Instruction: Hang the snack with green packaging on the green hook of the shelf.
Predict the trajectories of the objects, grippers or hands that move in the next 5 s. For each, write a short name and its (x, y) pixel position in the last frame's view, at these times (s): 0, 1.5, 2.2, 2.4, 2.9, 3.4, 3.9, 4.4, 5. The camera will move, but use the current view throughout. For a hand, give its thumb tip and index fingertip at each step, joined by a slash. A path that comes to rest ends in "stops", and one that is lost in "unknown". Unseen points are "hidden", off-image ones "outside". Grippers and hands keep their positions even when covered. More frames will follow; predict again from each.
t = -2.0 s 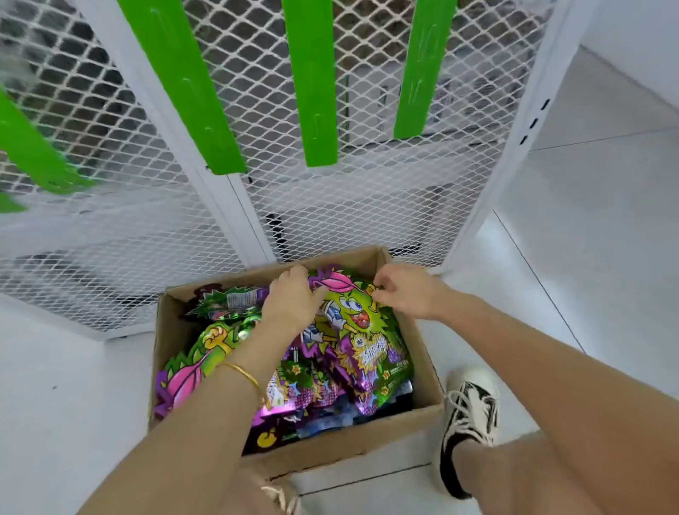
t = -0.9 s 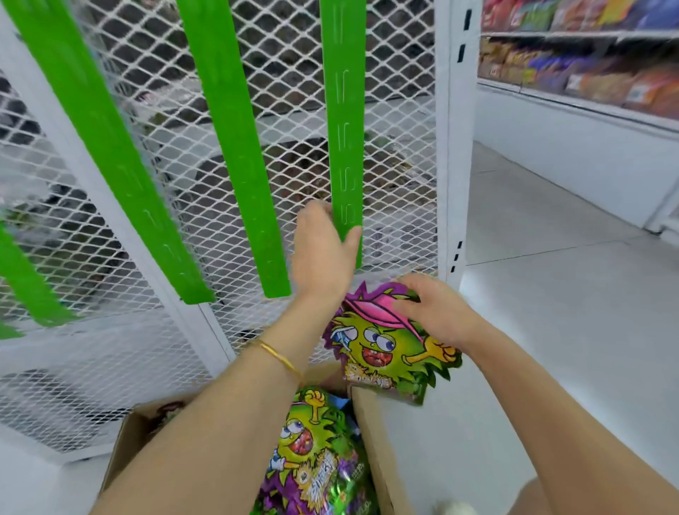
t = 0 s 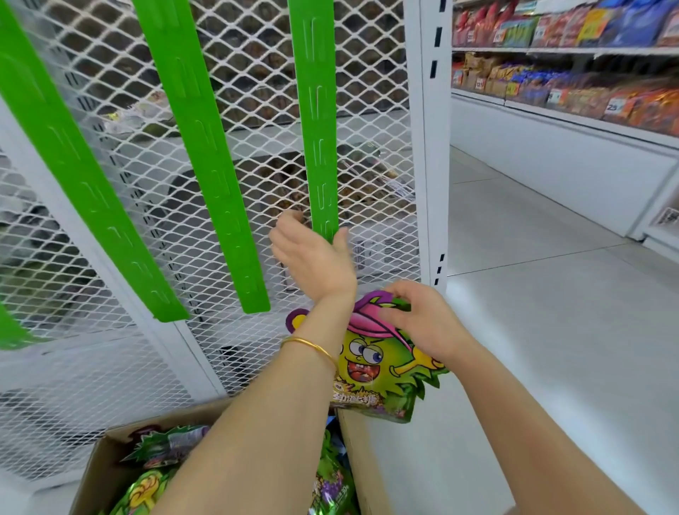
green and purple cartoon snack bag: (371, 359) (341, 349) (357, 327) (337, 303) (337, 303) (337, 303) (337, 303) hidden hidden
green and purple cartoon snack bag: (333, 480) (333, 480) (333, 480) (333, 480) (272, 488) (281, 457) (363, 354) (369, 319) (358, 306)
left hand: (345, 227)/(300, 218) (331, 235)/(301, 269) (293, 303)/(292, 265) (265, 403)/(257, 393) (241, 453)/(224, 434) (276, 403)/(273, 400) (334, 208)/(312, 199) (360, 210)/(355, 220) (341, 205)/(331, 230)
right hand: (369, 305)/(367, 299) (332, 279)/(337, 272) (371, 283)/(393, 268) (303, 399)/(304, 373) (292, 435)/(291, 404) (311, 368)/(309, 365) (366, 279)/(367, 279) (372, 248)/(381, 255) (361, 225)/(382, 239)

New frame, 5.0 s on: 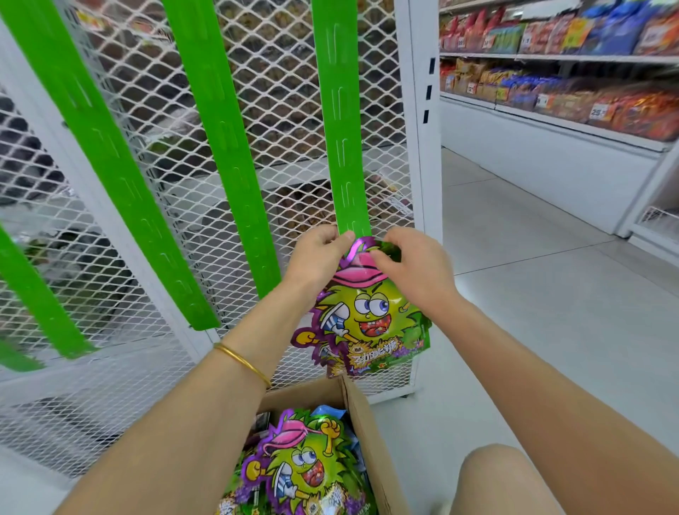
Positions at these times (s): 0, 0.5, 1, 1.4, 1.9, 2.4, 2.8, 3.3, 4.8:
green and purple cartoon snack bag: (369, 313) (370, 316) (345, 293) (345, 293) (345, 293) (345, 293) hidden hidden hidden
green and purple cartoon snack bag: (310, 473) (310, 473) (310, 473) (313, 484) (311, 443) (377, 334) (376, 281) (371, 289) (369, 289)
left hand: (353, 230)/(346, 253) (345, 281)/(354, 261) (270, 394)/(269, 375) (243, 399)/(247, 385) (294, 400)/(289, 409) (341, 208)/(325, 195) (369, 197)/(359, 221) (354, 192)/(350, 219) (353, 199)/(360, 201)
right hand: (370, 245)/(388, 257) (370, 266)/(385, 261) (298, 456)/(305, 415) (290, 447)/(296, 399) (315, 385)/(314, 381) (378, 279)/(381, 273) (368, 219)/(385, 220) (369, 216)/(387, 215) (362, 211)/(385, 227)

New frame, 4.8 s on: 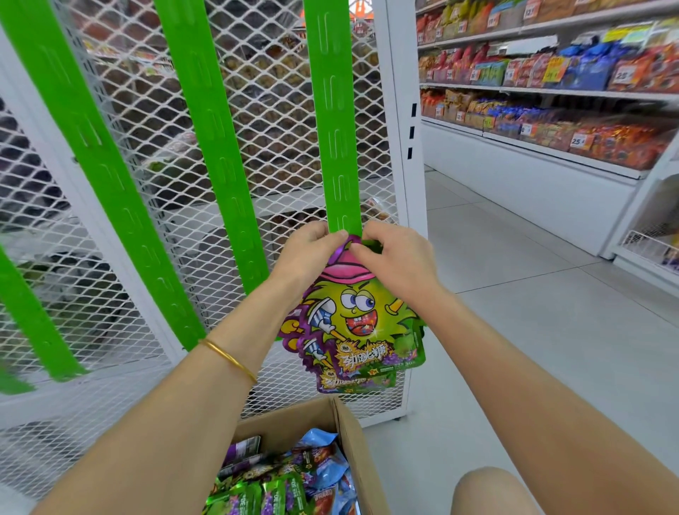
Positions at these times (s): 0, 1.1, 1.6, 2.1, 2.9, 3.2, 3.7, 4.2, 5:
green and purple cartoon snack bag: (359, 312) (344, 313) (342, 293) (342, 293) (342, 293) (342, 293) hidden hidden hidden
green and purple cartoon snack bag: outside outside outside outside (262, 436) (301, 378) (350, 310) (352, 276) (350, 287)
left hand: (342, 228)/(350, 230) (288, 312)/(285, 271) (203, 398)/(206, 373) (136, 434)/(144, 410) (221, 404)/(213, 406) (307, 356)/(298, 355) (328, 196)/(312, 188) (338, 182)/(336, 196) (335, 182)/(335, 191)
right hand: (352, 239)/(372, 254) (365, 296)/(375, 277) (252, 491)/(265, 469) outside/(187, 479) (274, 416)/(294, 380) (312, 347)/(316, 309) (360, 242)/(354, 242) (351, 196)/(355, 198) (348, 211)/(358, 216)

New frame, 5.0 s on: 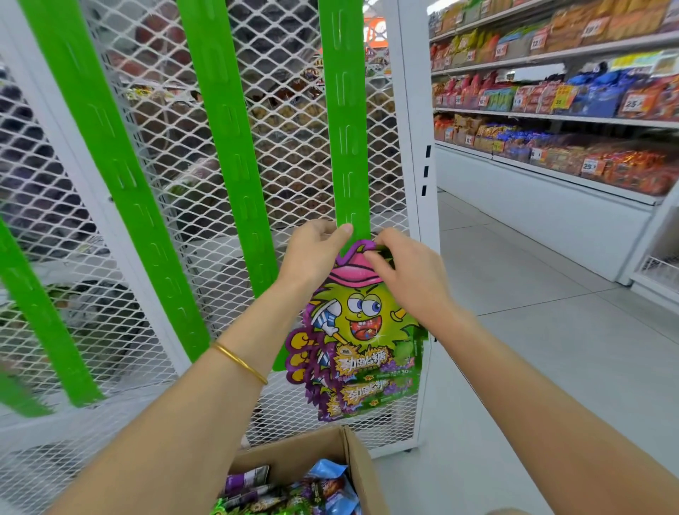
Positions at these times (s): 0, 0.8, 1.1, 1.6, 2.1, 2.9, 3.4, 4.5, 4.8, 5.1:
green and purple cartoon snack bag: (363, 316) (363, 319) (364, 313) (363, 312) (363, 292) (363, 292) (363, 292) (363, 292) hidden hidden
green and purple cartoon snack bag: outside outside outside outside outside outside outside (352, 352) (363, 308) (367, 278)
left hand: (351, 219)/(351, 227) (349, 260)/(349, 244) (338, 269)/(345, 243) (335, 282)/(326, 243) (200, 466)/(198, 432) (153, 491)/(154, 458) (168, 494)/(168, 460) (332, 282)/(330, 260) (338, 200)/(329, 185) (349, 179)/(351, 200)
right hand: (364, 247)/(373, 251) (361, 261)/(377, 253) (369, 261)/(381, 246) (378, 268)/(385, 239) (260, 485)/(261, 465) outside/(220, 500) outside/(249, 511) (345, 294)/(339, 283) (368, 238)/(367, 237) (371, 205)/(373, 202)

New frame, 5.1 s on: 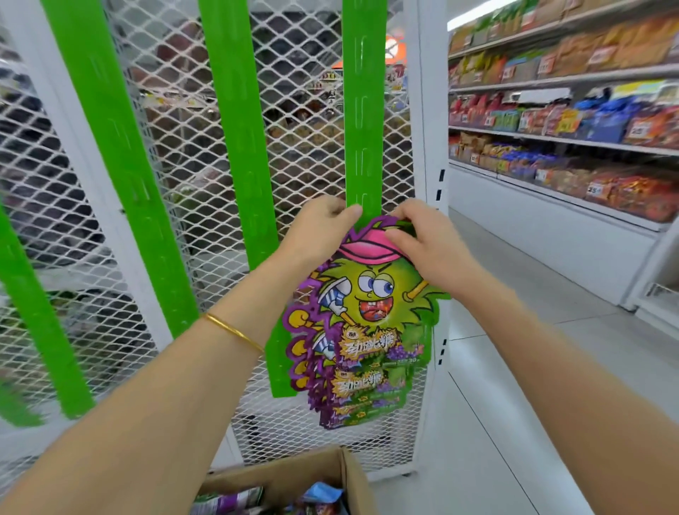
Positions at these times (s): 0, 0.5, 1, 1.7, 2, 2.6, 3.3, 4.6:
green and purple cartoon snack bag: (373, 297) (373, 295) (371, 311) (362, 300) (375, 286) (375, 286) (375, 286) hidden
green and purple cartoon snack bag: hidden hidden hidden hidden outside outside (300, 472) (372, 263)
left hand: (363, 201)/(363, 221) (365, 199)/(363, 225) (367, 244)/(365, 234) (321, 305)/(318, 254) (226, 477)/(231, 436) (171, 508)/(174, 464) (267, 438)/(268, 435) (361, 161)/(358, 189)
right hand: (384, 227)/(385, 224) (375, 217)/(385, 213) (373, 244)/(379, 240) (380, 271)/(383, 257) (282, 457)/(279, 437) outside (353, 433)/(370, 384) (372, 179)/(383, 178)

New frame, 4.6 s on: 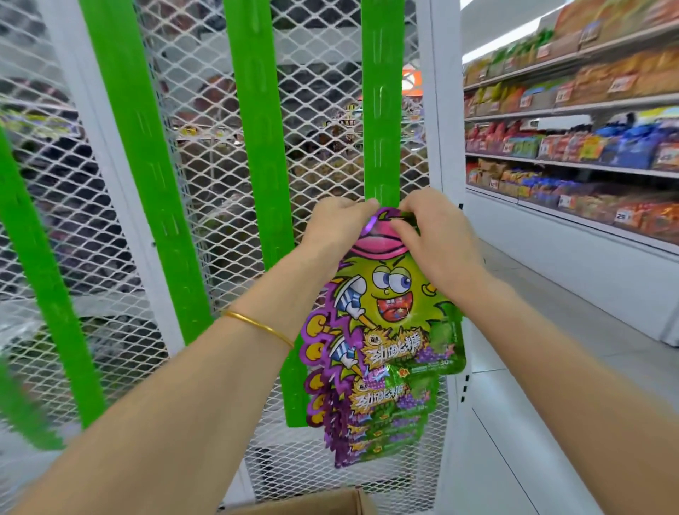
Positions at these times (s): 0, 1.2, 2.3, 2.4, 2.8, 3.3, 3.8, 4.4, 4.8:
green and purple cartoon snack bag: outside outside outside outside outside (383, 368) (395, 259) (394, 266) (386, 282)
left hand: (379, 197)/(376, 224) (255, 462)/(268, 431) outside outside/(195, 510) (266, 494)/(250, 505) (359, 230)/(348, 207) (381, 142)/(373, 172) (381, 144)/(369, 171) (369, 220)/(370, 197)
right hand: (390, 214)/(401, 213) (307, 427)/(302, 401) outside outside/(293, 510) (327, 477)/(349, 417) (393, 285)/(392, 278) (392, 175)/(396, 168) (392, 178)/(403, 175) (388, 204)/(404, 188)

